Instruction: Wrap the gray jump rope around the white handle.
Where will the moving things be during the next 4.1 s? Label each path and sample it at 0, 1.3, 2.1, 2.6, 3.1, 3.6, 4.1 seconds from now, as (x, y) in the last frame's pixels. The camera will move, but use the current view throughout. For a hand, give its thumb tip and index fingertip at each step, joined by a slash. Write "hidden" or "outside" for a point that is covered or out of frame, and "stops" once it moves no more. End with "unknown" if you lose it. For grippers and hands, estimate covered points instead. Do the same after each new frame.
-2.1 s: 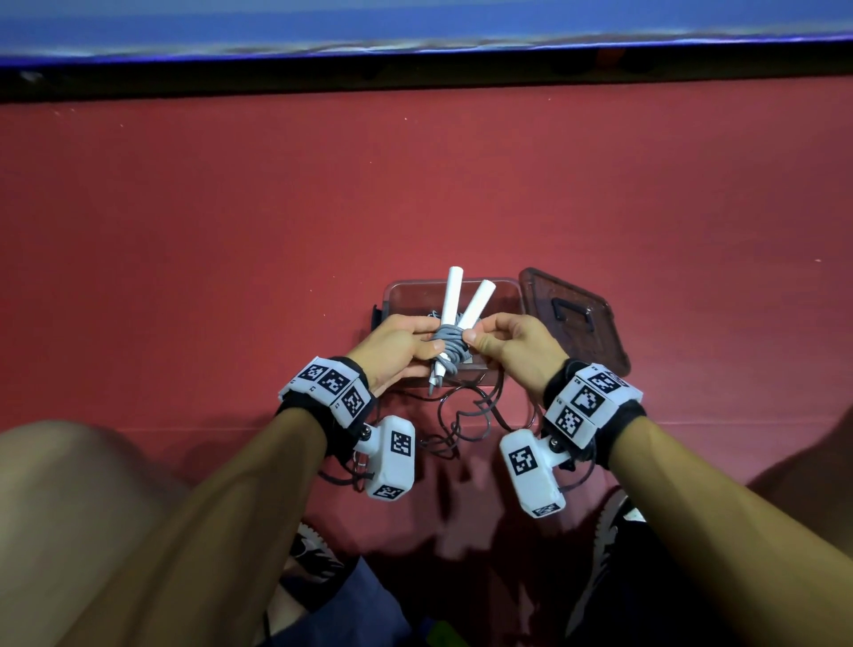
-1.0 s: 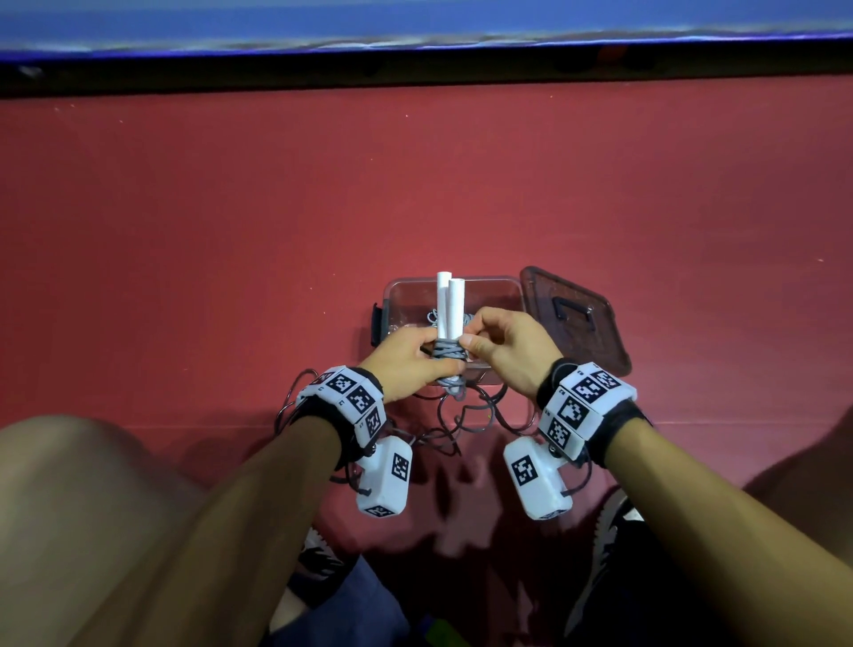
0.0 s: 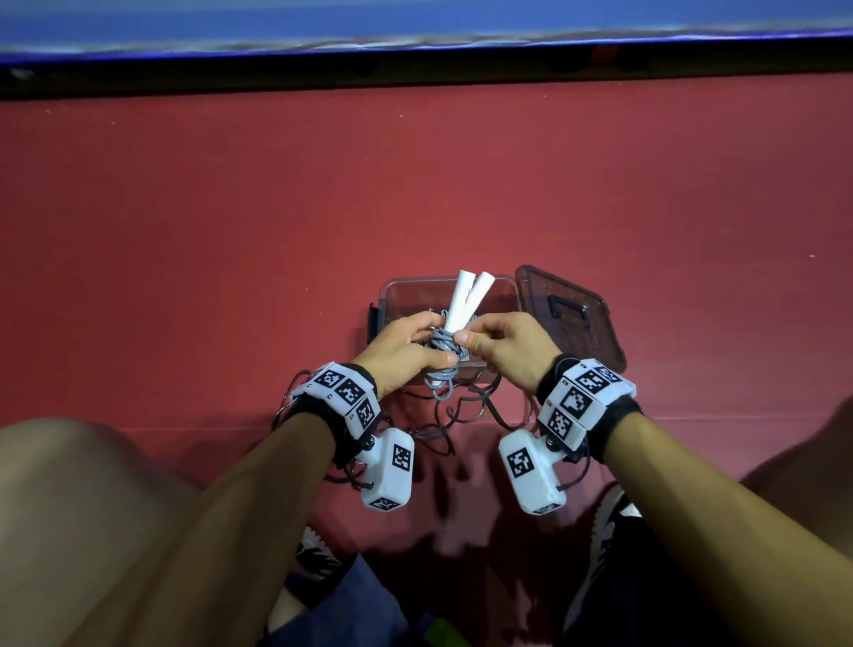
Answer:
left hand: (459, 362)/(460, 331) (435, 341)/(450, 324) (451, 355)/(462, 335) (438, 346)/(450, 330) (428, 334)/(452, 303) (458, 361)/(461, 304) (454, 347)/(457, 331)
right hand: (453, 334)/(459, 345) (467, 355)/(465, 354) (466, 345)/(460, 347) (474, 339)/(461, 341) (462, 335)/(473, 339) (467, 337)/(464, 340) (462, 332)/(464, 349)

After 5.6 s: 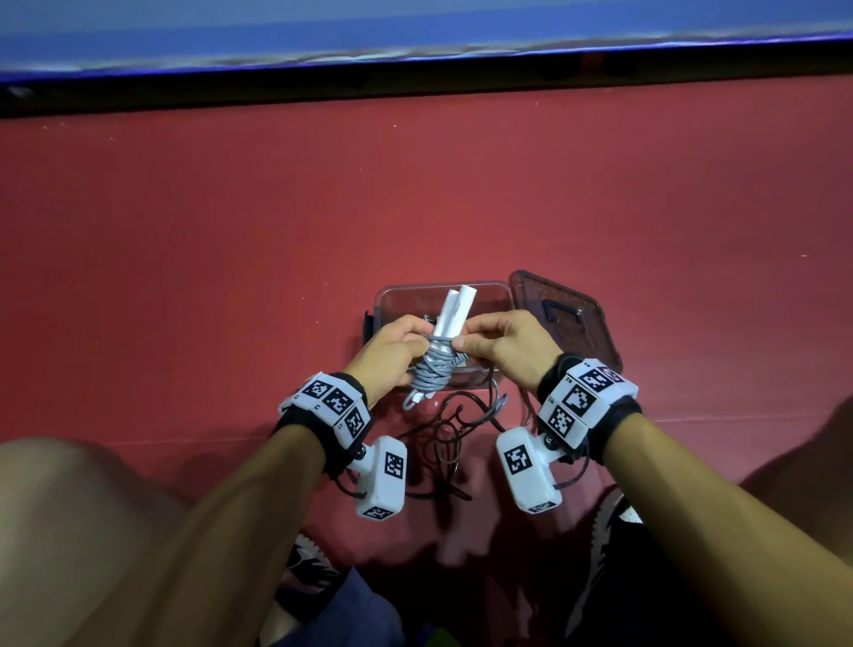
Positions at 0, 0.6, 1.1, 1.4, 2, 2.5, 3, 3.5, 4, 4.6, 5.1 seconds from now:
gray jump rope with white handles: (439, 352) (444, 340) (444, 335) (443, 339) (439, 335) (437, 342) (439, 341) (439, 354) (434, 343) stops
left hand: (424, 344)/(438, 336) (454, 346)/(455, 332) (441, 343)/(449, 334) (441, 342)/(448, 334) (431, 337)/(437, 331) (452, 351)/(447, 339) (440, 337)/(443, 335) (442, 353)/(446, 339) (434, 343)/(432, 327) (429, 345)/(445, 334) (444, 333)/(448, 335)
right hand: (454, 343)/(454, 348) (457, 335)/(461, 335) (461, 333)/(459, 353) (461, 325)/(463, 357) (463, 325)/(464, 351) (471, 350)/(456, 352) (469, 347)/(452, 344) (457, 349)/(448, 338) (467, 347)/(454, 350) stops

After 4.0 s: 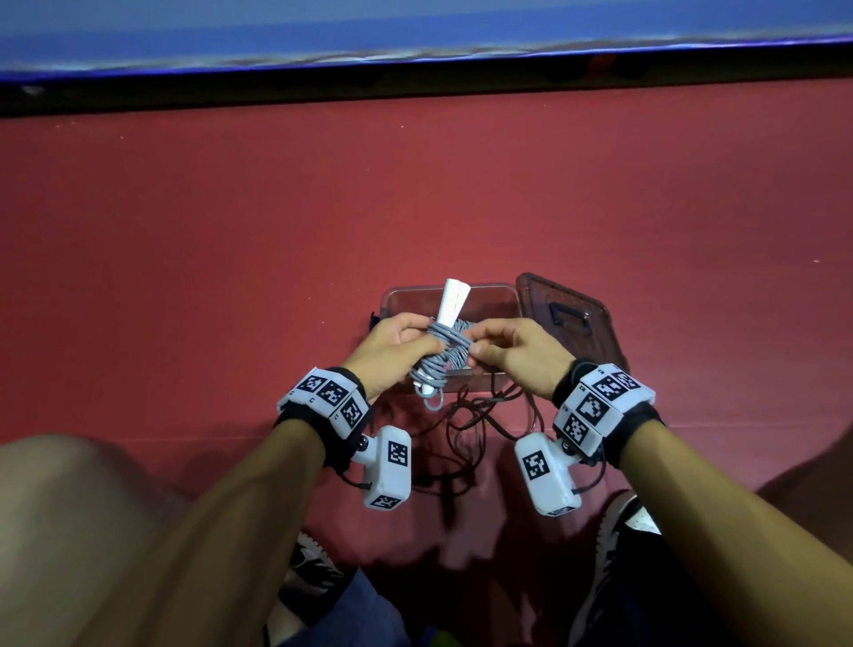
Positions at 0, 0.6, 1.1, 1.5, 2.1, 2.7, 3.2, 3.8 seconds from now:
left hand: (441, 346)/(439, 329) (436, 348)/(452, 337) (451, 336)/(455, 338) (432, 332)/(440, 336) (436, 352)/(439, 334) (448, 337)/(452, 334) (428, 338)/(444, 334) (428, 339)/(438, 333)
right hand: (474, 351)/(461, 353) (468, 354)/(460, 348) (473, 350)/(456, 339) (469, 349)/(458, 336) (469, 353)/(451, 337) (464, 360)/(461, 358) (460, 353)/(467, 368) (466, 332)/(463, 352)

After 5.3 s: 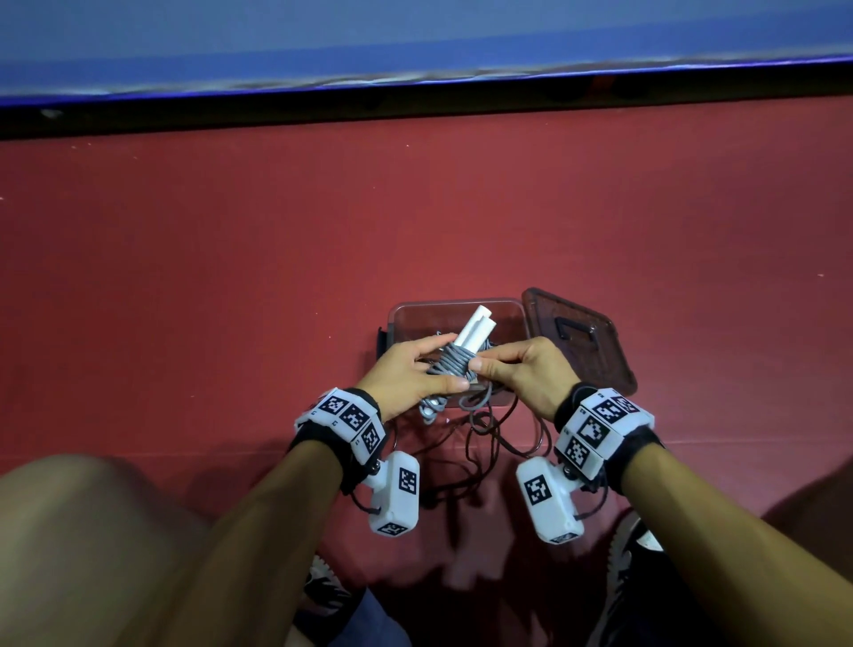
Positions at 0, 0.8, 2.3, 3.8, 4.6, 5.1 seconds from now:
gray jump rope with white handles: (453, 363) (448, 370) (427, 366) (450, 378) stops
left hand: (469, 384)/(461, 338) (468, 356)/(465, 350) (445, 351)/(445, 352) (461, 358)/(462, 365) (445, 358)/(459, 358) (445, 352)/(448, 345)
right hand: (468, 364)/(465, 363) (464, 386)/(465, 373) (477, 379)/(472, 374) (465, 384)/(464, 390) (480, 368)/(479, 367) (478, 365)/(467, 371)

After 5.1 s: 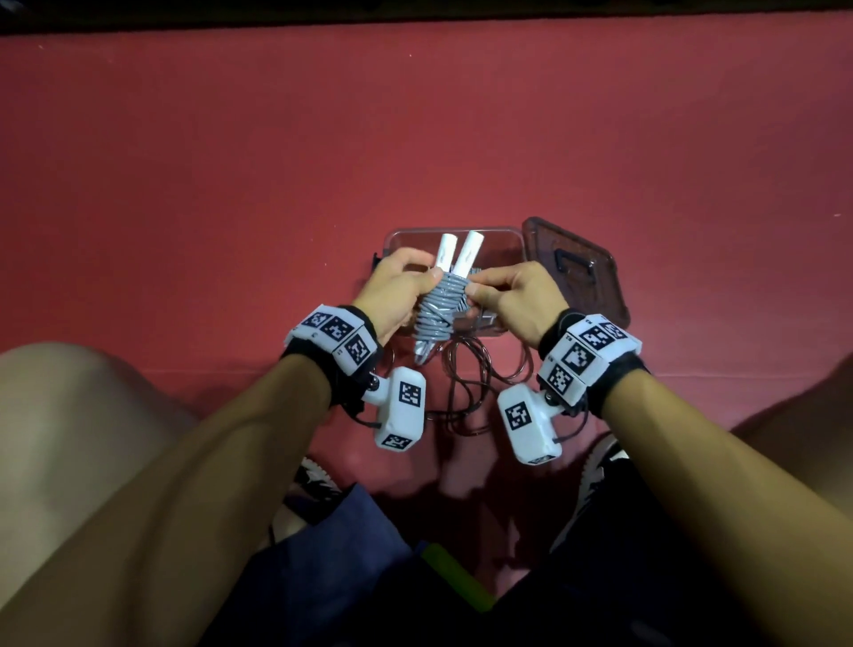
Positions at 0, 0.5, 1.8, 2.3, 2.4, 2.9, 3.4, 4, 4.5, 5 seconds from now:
gray jump rope with white handles: (444, 295) (464, 291) (460, 287) (458, 290) (457, 293) (454, 293) (461, 305) stops
left hand: (437, 273)/(441, 267) (492, 316)/(490, 279) (447, 288)/(460, 275) (439, 284)/(453, 270) (446, 291)/(456, 272) (468, 307)/(458, 269) (452, 309)/(462, 287) (453, 301)/(449, 279) (482, 308)/(470, 275) (455, 304)/(469, 285)
right hand: (469, 288)/(458, 292) (488, 289)/(487, 299) (491, 280)/(474, 281) (481, 295)/(479, 283) (479, 293)/(480, 283) (483, 295)/(470, 282) (478, 288)/(475, 290) (485, 288)/(472, 277) (488, 283)/(471, 270) (476, 275)/(471, 276)

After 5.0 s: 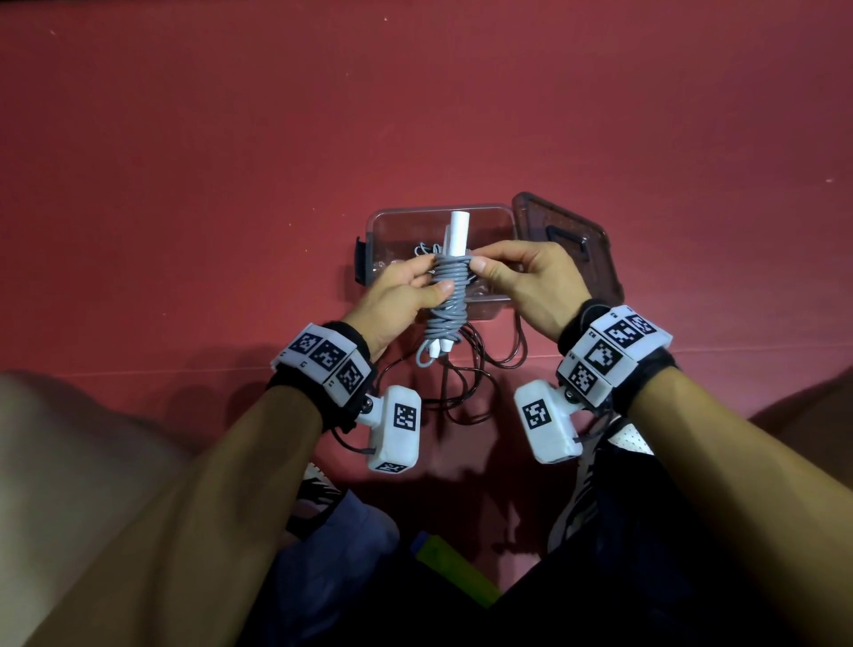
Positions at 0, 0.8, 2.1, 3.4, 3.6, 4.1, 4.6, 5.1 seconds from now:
gray jump rope with white handles: (449, 285) (448, 285) (431, 292) (445, 292) (444, 289) (441, 290) (438, 307) (429, 293)
left hand: (446, 290)/(461, 269) (464, 288)/(456, 267) (433, 286)/(432, 269) (429, 293)/(441, 267) (426, 289)/(440, 263) (454, 294)/(446, 266) (456, 273)/(452, 269) (439, 255)/(437, 260)
right hand: (469, 258)/(463, 259) (472, 261)/(471, 270) (464, 287)/(465, 282) (473, 279)/(486, 276) (474, 280)/(482, 279) (474, 281)/(475, 278) (466, 277)/(458, 268) (456, 299)/(459, 261)

